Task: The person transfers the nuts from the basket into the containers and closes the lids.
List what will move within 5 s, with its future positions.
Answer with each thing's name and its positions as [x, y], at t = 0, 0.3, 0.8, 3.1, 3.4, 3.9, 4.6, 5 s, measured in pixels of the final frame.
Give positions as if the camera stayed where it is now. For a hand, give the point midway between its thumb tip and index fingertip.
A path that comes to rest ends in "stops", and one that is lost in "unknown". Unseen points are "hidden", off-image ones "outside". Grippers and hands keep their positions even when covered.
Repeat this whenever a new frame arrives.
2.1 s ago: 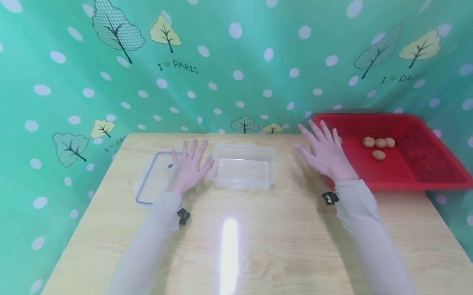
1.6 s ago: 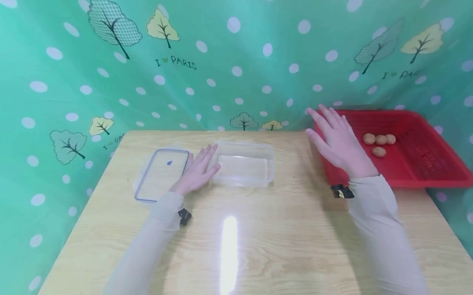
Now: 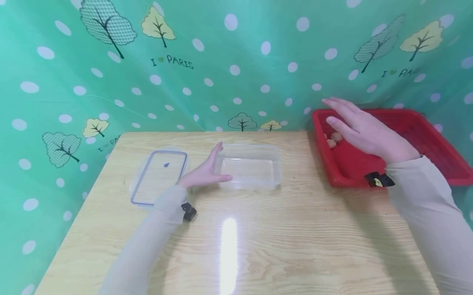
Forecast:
walnut: [390, 138] [390, 138] [390, 138] [390, 138] [384, 138] [381, 140] [382, 139] [381, 132]
right hand: [325, 113] [334, 106] [346, 106] unknown

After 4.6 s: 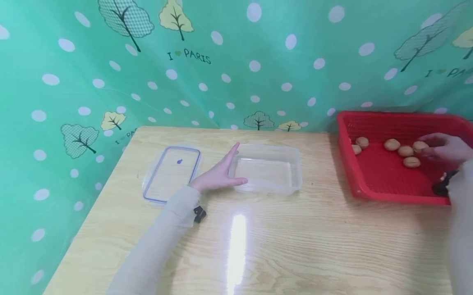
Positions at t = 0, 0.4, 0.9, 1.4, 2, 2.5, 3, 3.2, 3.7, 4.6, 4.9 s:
walnut: [420, 147] [421, 140] [406, 133] [392, 132] [390, 131] [398, 192] [398, 192] [398, 192] [398, 192] [409, 193] [404, 191]
right hand: [423, 146] [426, 139] [402, 133] [391, 132] [385, 129] [376, 133] [381, 141] [388, 147] [397, 158] [400, 184] [398, 189]

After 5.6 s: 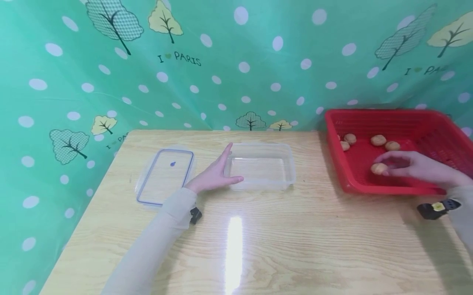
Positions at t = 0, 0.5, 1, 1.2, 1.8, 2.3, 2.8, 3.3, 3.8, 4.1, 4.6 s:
walnut: [379, 169] [375, 165] [364, 161] [356, 159] [334, 157] [308, 157] [286, 162] [268, 170] [253, 172] [245, 174] [237, 174]
right hand: [379, 170] [374, 164] [365, 160] [357, 157] [335, 155] [309, 157] [285, 161] [265, 168] [249, 171] [240, 173] [232, 174]

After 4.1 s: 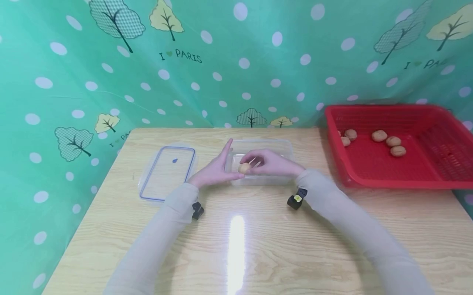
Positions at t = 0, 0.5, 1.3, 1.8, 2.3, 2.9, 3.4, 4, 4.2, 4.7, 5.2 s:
right hand: [241, 169] [233, 170] [234, 172] [235, 171] [241, 166] [252, 164] [258, 164] [271, 161] [281, 156] [299, 146] [317, 138]

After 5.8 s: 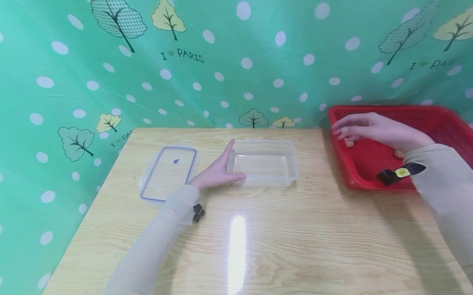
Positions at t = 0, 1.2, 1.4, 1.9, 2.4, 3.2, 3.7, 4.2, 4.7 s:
walnut: [399, 153] [399, 153] [399, 153] [399, 153] [399, 153] [399, 153] [399, 153] [386, 149] [374, 145]
right hand: [338, 132] [357, 131] [362, 132] [370, 135] [379, 137] [402, 138] [406, 145] unknown

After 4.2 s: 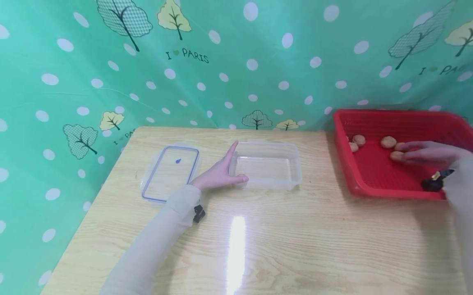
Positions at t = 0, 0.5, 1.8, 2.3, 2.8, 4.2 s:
walnut: [394, 155] [381, 151] [377, 141] [378, 138] [374, 136] [354, 130]

